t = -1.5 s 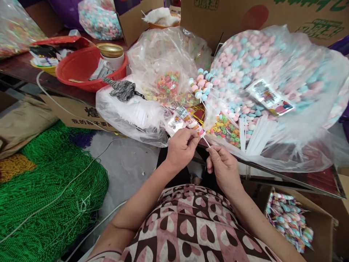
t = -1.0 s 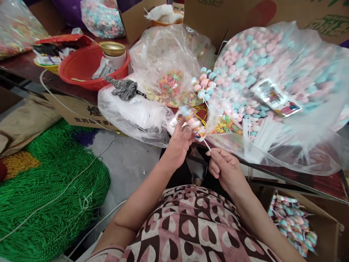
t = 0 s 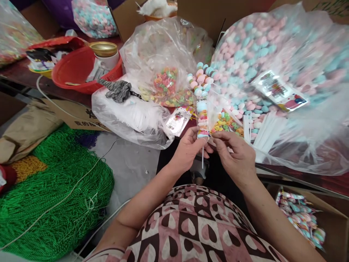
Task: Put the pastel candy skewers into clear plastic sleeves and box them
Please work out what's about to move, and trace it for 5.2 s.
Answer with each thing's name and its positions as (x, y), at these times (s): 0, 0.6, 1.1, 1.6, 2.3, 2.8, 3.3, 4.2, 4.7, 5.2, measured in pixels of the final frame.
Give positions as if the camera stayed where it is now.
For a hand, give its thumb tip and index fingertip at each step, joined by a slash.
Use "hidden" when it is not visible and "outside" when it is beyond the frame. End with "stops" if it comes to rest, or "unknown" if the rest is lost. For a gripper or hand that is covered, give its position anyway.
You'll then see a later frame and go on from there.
pastel candy skewer in clear sleeve: (202, 120) (205, 122) (208, 126) (208, 129) (209, 129) (209, 130) (207, 128) (203, 127) (203, 127) (198, 111)
left hand: (210, 137)/(203, 130) (202, 132)/(206, 139) (207, 138)/(207, 138) (205, 140)/(207, 146) (210, 145)/(208, 149) (209, 145)/(207, 148) (211, 142)/(209, 146) (207, 143)/(207, 142) (206, 141)/(206, 139) (201, 135)/(205, 131)
right hand: (218, 140)/(214, 136) (213, 137)/(207, 136) (213, 141)/(209, 141) (213, 144)/(211, 148) (214, 146)/(212, 149) (215, 145)/(213, 148) (211, 142)/(209, 141) (208, 143)/(206, 139) (209, 144)/(206, 145) (202, 150)/(198, 147)

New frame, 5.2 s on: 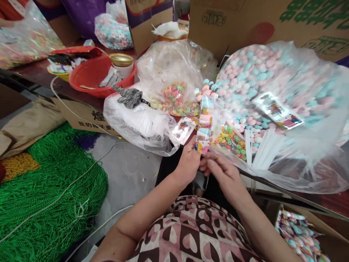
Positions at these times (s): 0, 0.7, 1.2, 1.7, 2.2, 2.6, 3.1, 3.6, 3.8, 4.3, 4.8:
pastel candy skewer in clear sleeve: (205, 122) (201, 128) (201, 127) (199, 128) (198, 130) (239, 162) (239, 150) (170, 120) (166, 118) (167, 113) (169, 114)
left hand: (208, 144)/(211, 141) (208, 152)/(208, 156) (219, 139)/(216, 133) (220, 146)/(224, 147) (213, 144)/(216, 146) (240, 188)/(233, 201) (232, 162)/(227, 177) (171, 129)/(175, 140) (166, 126)/(173, 137) (166, 122)/(173, 133) (171, 123)/(175, 133)
right hand: (208, 159)/(203, 156) (211, 159)/(205, 166) (210, 162)/(204, 165) (211, 161)/(207, 172) (205, 163)/(207, 179) (246, 163)/(219, 147) (226, 151)/(223, 145) (203, 132)/(204, 131) (205, 131)/(205, 133) (202, 130)/(203, 132) (213, 126)/(212, 132)

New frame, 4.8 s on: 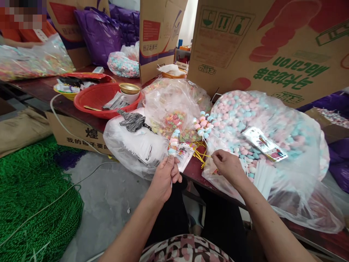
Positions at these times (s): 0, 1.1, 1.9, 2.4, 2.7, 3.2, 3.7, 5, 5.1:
pastel candy skewer in clear sleeve: (174, 143) (198, 149) (216, 160) (208, 156) (207, 155) (213, 159) (220, 170) outside outside
gold twist tie: (206, 156) (199, 166) (213, 177) (207, 172) (204, 170) (210, 174) (224, 158) (264, 246) outside
left hand: (176, 152)/(178, 161) (196, 160)/(196, 170) (209, 177)/(212, 190) (204, 165)/(207, 179) (205, 165)/(205, 179) (210, 171)/(210, 178) (210, 184)/(228, 192) (238, 222)/(246, 215) (224, 197)/(228, 190)
right hand: (213, 155)/(212, 160) (201, 166)/(199, 167) (212, 175)/(210, 176) (210, 170)/(207, 175) (207, 172)/(205, 173) (211, 174)/(210, 179) (227, 165)/(221, 167) (269, 246)/(261, 244) outside

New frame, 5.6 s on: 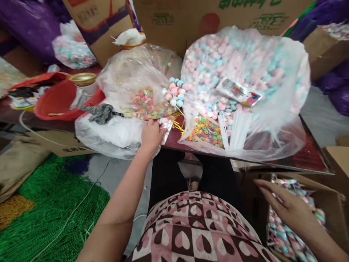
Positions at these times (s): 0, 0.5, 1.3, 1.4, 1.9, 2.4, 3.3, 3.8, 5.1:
clear printed plastic sleeve: (165, 129) (163, 130) (182, 143) (180, 144) (178, 143) (164, 135) (140, 131) (147, 134) (189, 141)
pastel candy skewer: hidden hidden hidden hidden hidden hidden (173, 91) (171, 81) (180, 94)
left hand: (165, 127)/(160, 125) (158, 122)/(159, 127) (176, 140)/(176, 144) (173, 139)/(172, 146) (166, 134)/(167, 144) (152, 131)/(157, 142) (126, 130)/(140, 139) (137, 132)/(148, 138) (175, 141)/(179, 144)
right hand: (263, 190)/(258, 185) (206, 169)/(199, 168) (191, 133)/(194, 140) (191, 134)/(196, 144) (186, 133)/(196, 146) (166, 125)/(181, 138) (173, 108)/(176, 110) (180, 110)/(184, 114) (215, 127)/(211, 132)

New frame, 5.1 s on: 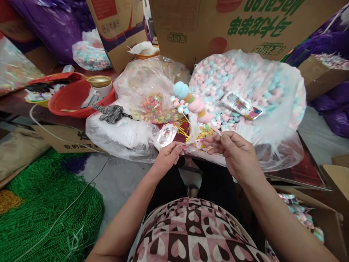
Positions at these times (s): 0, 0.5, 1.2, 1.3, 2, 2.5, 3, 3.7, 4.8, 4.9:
clear printed plastic sleeve: (196, 146) (196, 146) (194, 151) (194, 152) (184, 141) (184, 142) (186, 147) (187, 151) (186, 152) (184, 152)
pastel candy skewer: (193, 103) (193, 107) (173, 147) (179, 144) (215, 136) (216, 143) (216, 146) (212, 155) (203, 154) (198, 156)
right hand: (223, 134)/(218, 139) (222, 132)/(219, 138) (208, 144)/(204, 147) (208, 144)/(204, 146) (250, 151)/(245, 153) (256, 154)/(252, 156) (252, 157)/(251, 155) (250, 157)/(250, 161) (235, 156)/(235, 164) (231, 158)/(231, 166)

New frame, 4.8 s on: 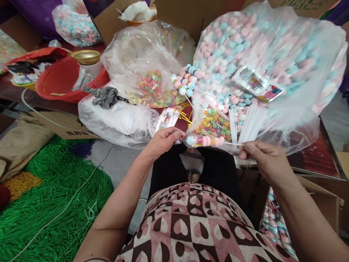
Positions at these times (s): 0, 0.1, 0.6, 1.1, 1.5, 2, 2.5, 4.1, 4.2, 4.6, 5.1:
clear printed plastic sleeve: (187, 139) (185, 140) (180, 100) (166, 93) (163, 94) (176, 112) (179, 121) (179, 121) (178, 120) (175, 118) (178, 122)
pastel candy skewer: (205, 141) (200, 143) (202, 130) (193, 130) (191, 131) (197, 137) (201, 137) (195, 139) (194, 136) (193, 138) (191, 137)
left hand: (183, 131)/(183, 136) (181, 129)/(182, 134) (168, 116)/(178, 108) (190, 111)/(195, 112) (186, 111)/(194, 111) (198, 118)/(202, 124) (197, 120)/(199, 113) (188, 118)/(196, 115) unknown
right hand: (242, 144)/(241, 153) (237, 147)/(236, 154) (224, 153)/(219, 154) (210, 158)/(203, 161) (207, 159)/(201, 160) (213, 166)/(209, 173) (221, 160)/(217, 158) (216, 160)/(209, 164) (215, 159)/(209, 164) (214, 159)/(208, 165) (211, 158)/(205, 164)

